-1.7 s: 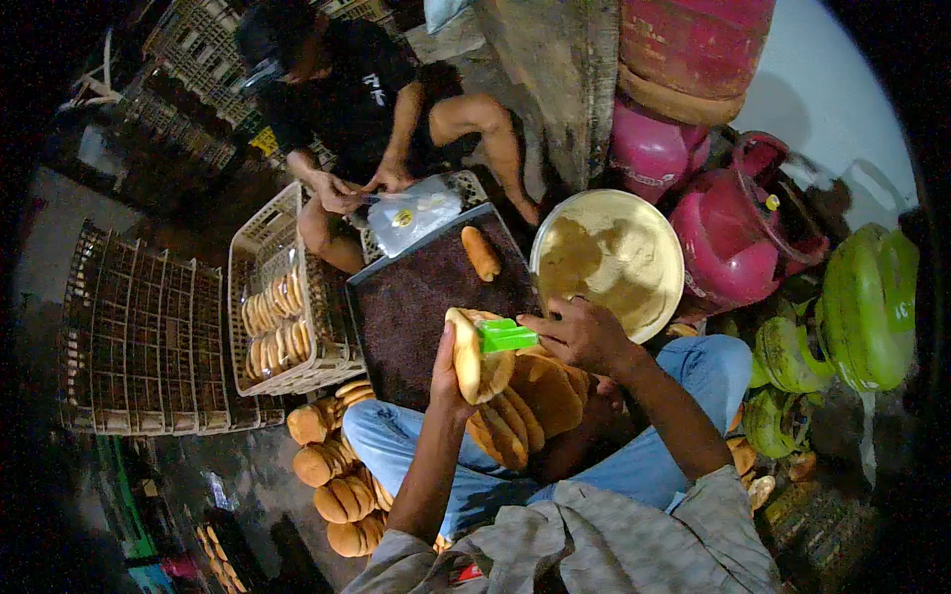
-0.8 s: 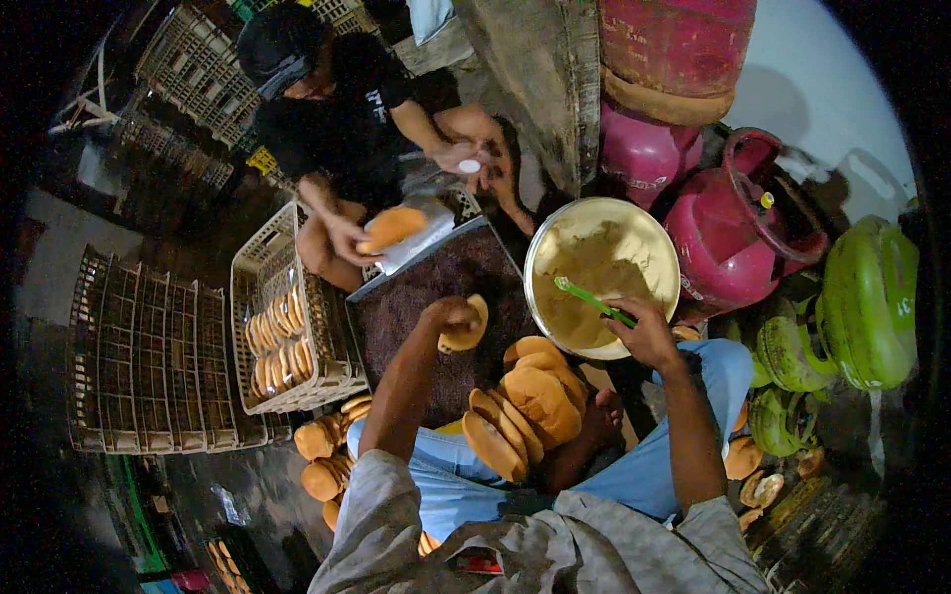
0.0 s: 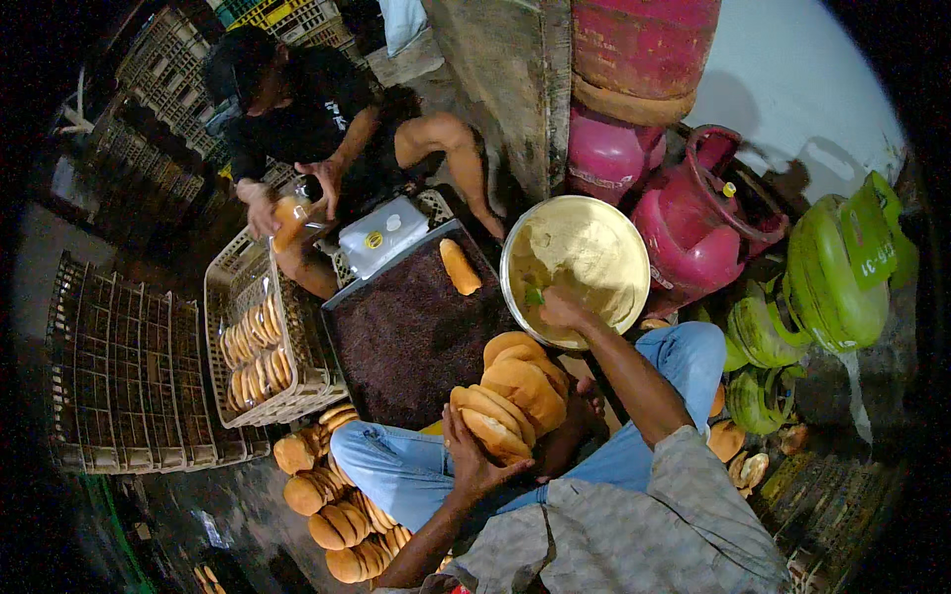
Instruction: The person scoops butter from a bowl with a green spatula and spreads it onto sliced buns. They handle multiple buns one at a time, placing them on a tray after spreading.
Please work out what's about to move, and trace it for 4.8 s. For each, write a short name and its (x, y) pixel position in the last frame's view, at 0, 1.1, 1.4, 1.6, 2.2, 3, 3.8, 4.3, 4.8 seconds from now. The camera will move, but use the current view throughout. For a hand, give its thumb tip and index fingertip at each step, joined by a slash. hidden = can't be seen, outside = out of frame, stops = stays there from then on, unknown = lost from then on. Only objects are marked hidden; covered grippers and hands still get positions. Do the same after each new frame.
green spatula: (535, 296) (479, 355) (475, 387) (472, 368) (558, 300) (557, 297) (508, 326) (473, 390) (543, 308)
sliced bun: (489, 431) (458, 398) (433, 399) (434, 380) (436, 328) (442, 275) (442, 275) (442, 275) hidden
sliced bun: (496, 413) (496, 413) (496, 413) (496, 413) (496, 413) (481, 418) (424, 387) (423, 383) (441, 334)
left hand: (526, 461)/(454, 409) (393, 388)/(446, 359) (432, 363)/(448, 368) (414, 361)/(447, 352) (433, 339)/(425, 320) (501, 421)/(441, 377) (420, 371)/(419, 367) (399, 364)/(420, 354) (443, 348)/(430, 326)
right hand: (543, 310)/(548, 307) (511, 359)/(503, 345) (504, 380)/(482, 365) (508, 373)/(488, 346) (581, 321)/(572, 297) (572, 320)/(575, 310) (542, 337)/(539, 327) (505, 382)/(481, 366) (573, 323)/(561, 302)

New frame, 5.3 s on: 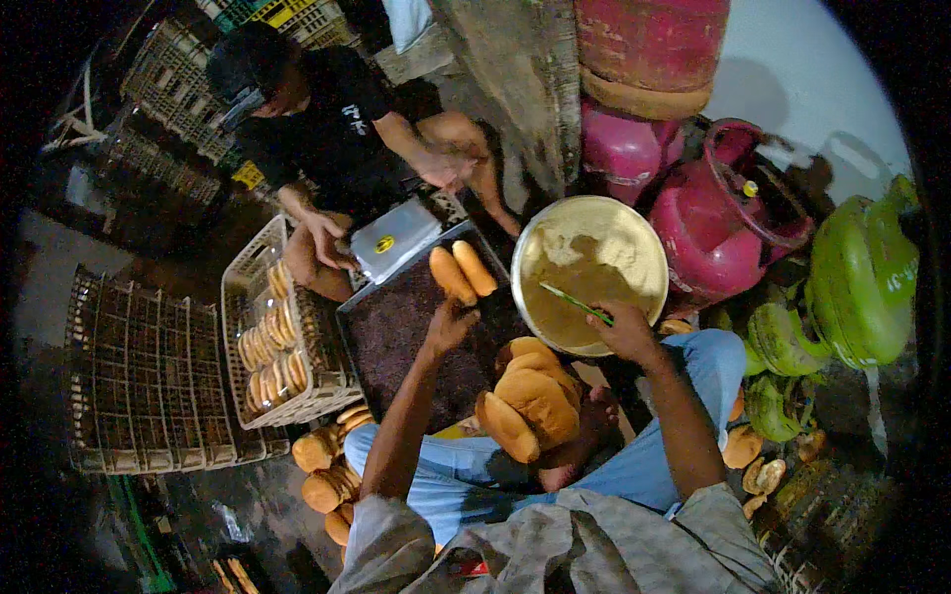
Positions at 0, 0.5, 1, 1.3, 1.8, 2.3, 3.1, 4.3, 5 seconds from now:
green spatula: (576, 303) (566, 305) (518, 342) (488, 373) (510, 363) (582, 302) (556, 284) (568, 309) (590, 308)
sliced bun: (452, 276) (385, 269) (385, 269) (385, 269) (385, 269) (385, 269) hidden hidden hidden
sliced bun: (507, 426) (514, 433) (461, 407) (457, 396) (419, 364) (463, 346) (454, 285) stops
sliced bun: (538, 405) (538, 405) (538, 405) (538, 405) (538, 405) (538, 405) (536, 409) (424, 351) (432, 290)
left hand: (480, 315)/(468, 294) (549, 453)/(487, 394) (435, 379)/(463, 376) (437, 363)/(463, 360) (436, 357)/(444, 344) (470, 342)/(461, 339) (558, 426)/(545, 382) (447, 355)/(421, 331) (525, 354)/(487, 316)
right hand: (591, 322)/(592, 310) (556, 313)/(561, 310) (551, 352)/(547, 344) (518, 372)/(500, 358) (553, 358)/(529, 341) (603, 326)/(597, 302) (558, 298)/(566, 297) (592, 334)/(587, 311) (603, 331)/(604, 314)

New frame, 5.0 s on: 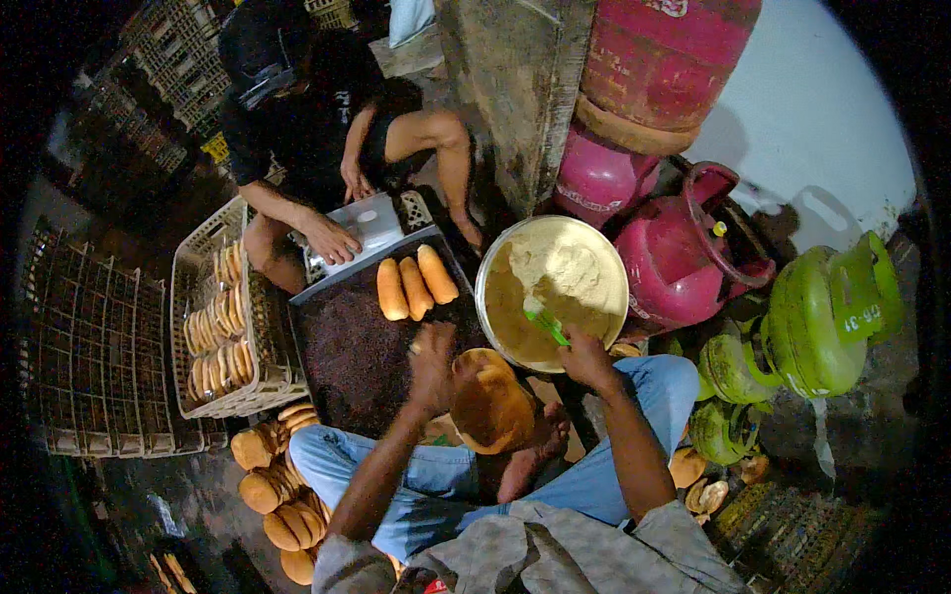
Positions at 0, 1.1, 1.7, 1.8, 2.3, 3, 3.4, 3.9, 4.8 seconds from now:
green spatula: (548, 325) (470, 367) (530, 345) (536, 341) (569, 281) (526, 309) (470, 352) (477, 390) (550, 311)
sliced bun: (492, 408) (439, 387) (407, 347) (409, 363) (384, 283) stops
sliced bun: hidden hidden (492, 404) (492, 404) (492, 404) (517, 445) (439, 386) (399, 382) (390, 282)
left hand: (481, 365)/(445, 323) (417, 353)/(449, 352) (412, 364)/(401, 345) (429, 361)/(426, 340) (398, 310)/(389, 305) (521, 453)/(512, 424) (389, 374)/(439, 352) (383, 359)/(404, 357) (418, 318)/(392, 298)
right hand: (560, 348)/(562, 332) (507, 372)/(487, 356) (557, 366)/(550, 342) (558, 361)/(554, 341) (584, 311)/(586, 299) (548, 337)/(545, 335) (508, 364)/(500, 348) (520, 386)/(494, 371) (559, 332)/(563, 318)

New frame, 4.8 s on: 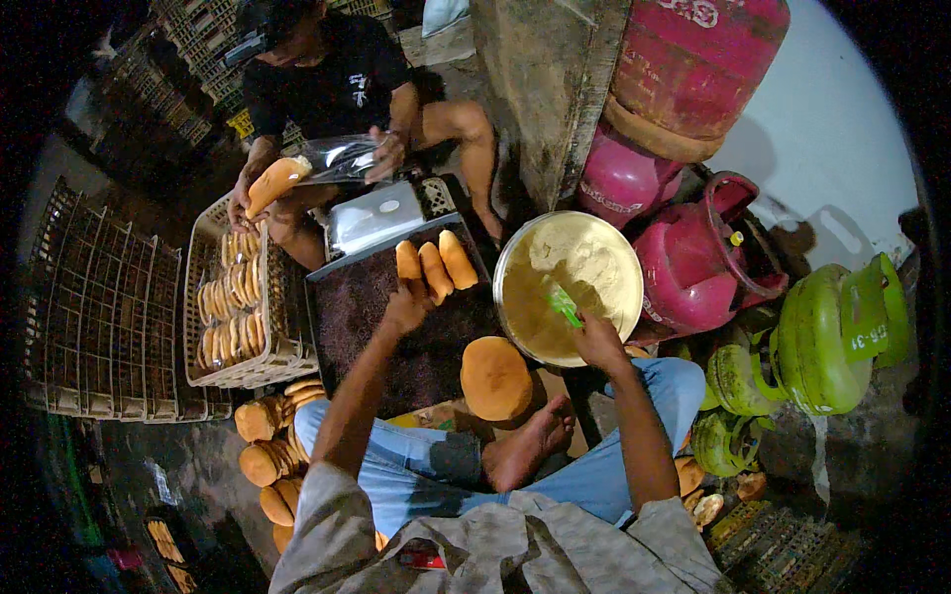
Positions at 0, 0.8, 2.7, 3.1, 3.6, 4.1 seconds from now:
green spatula: (565, 306) (502, 332) (540, 303) (480, 316) (482, 356) (455, 372)
sliced bun: (495, 379) (462, 382) (388, 277) (388, 277) (388, 277) hidden
sliced bun: hidden (506, 386) (499, 373) (428, 362) (424, 361) (418, 360)
left hand: (433, 303)/(409, 281) (434, 349)/(475, 350) (501, 400)/(502, 344) (376, 339)/(427, 325) (395, 335)/(429, 331) (402, 338)/(427, 333)
right hand: (572, 327)/(577, 314) (534, 349)/(532, 336) (558, 319)/(554, 312) (513, 340)/(516, 340) (508, 365)/(520, 361) (495, 366)/(479, 351)

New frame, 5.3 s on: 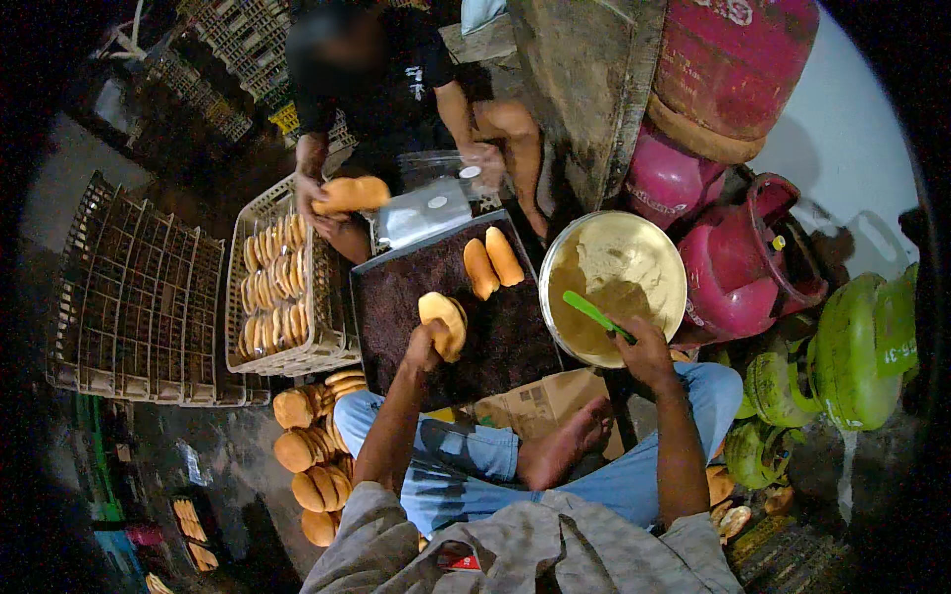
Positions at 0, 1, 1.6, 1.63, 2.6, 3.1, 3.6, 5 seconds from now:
green spatula: (594, 313) hidden (637, 291) stops
sliced bun: (443, 325) (449, 275) (449, 275) (449, 275) (449, 275) (449, 275) (449, 275) hidden
stack of round buns: (322, 526) (322, 526) (333, 524) (333, 523) (378, 439) (457, 408) (450, 404) (450, 404)
stack of round buns: (319, 489) (319, 489) (319, 489) (319, 489) (319, 489) (319, 489) (325, 486) (549, 386)
left hand: (444, 320)/(451, 317) (327, 468)/(323, 469) (321, 538)/(336, 524) (322, 537)/(338, 522) (388, 479)/(383, 453) (434, 457)/(427, 444) (318, 500)/(331, 490) (546, 433)/(505, 399)
right hand: (613, 338)/(611, 318) (646, 284)/(639, 273) (600, 360)/(601, 325) (601, 364)/(602, 329) (417, 467)/(416, 380) (478, 398)/(486, 364) (509, 370)/(514, 332) (579, 397)/(583, 350)

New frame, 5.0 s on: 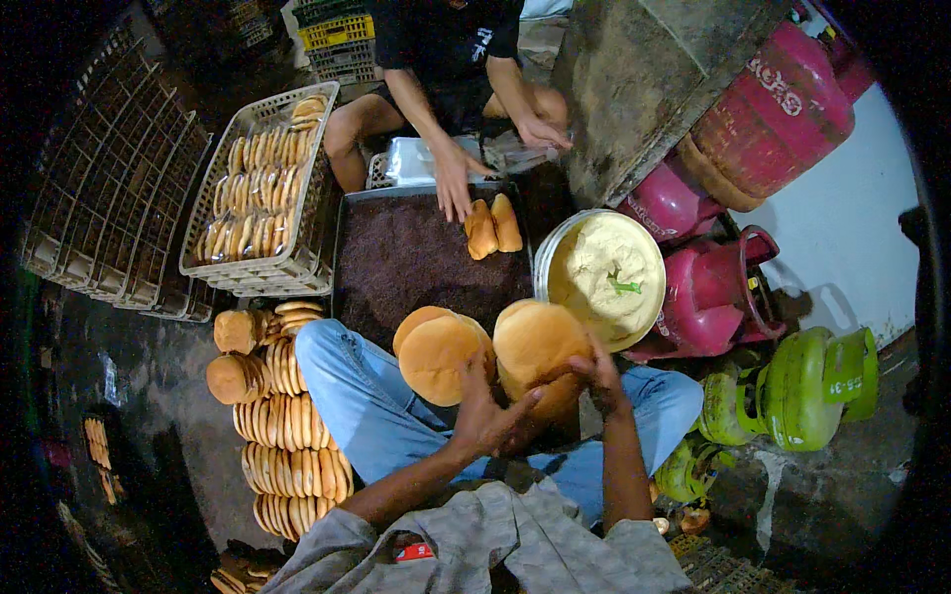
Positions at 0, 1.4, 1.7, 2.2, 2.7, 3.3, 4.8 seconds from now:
stack of round buns: (541, 349) (546, 349) (544, 394) (544, 394) (544, 394) (544, 394) hidden
stack of round buns: (236, 377) (243, 381) (256, 397) (493, 345) (518, 347) (502, 341) (515, 336)
stack of round buns: (239, 331) (239, 331) (239, 331) (239, 331) (239, 331) (244, 334) (410, 356)
left hand: (535, 392)/(496, 353) (236, 391)/(251, 380) (252, 404)/(257, 401) (473, 417)/(459, 368) (344, 367)/(339, 354) (237, 355)/(254, 344) (380, 376)/(362, 358)
right hand: (567, 365)/(571, 325) (577, 352)/(592, 339) (570, 353)/(596, 328) (530, 387)/(547, 310) (535, 355)/(578, 298) (509, 370)/(539, 301) (433, 411)/(450, 332)

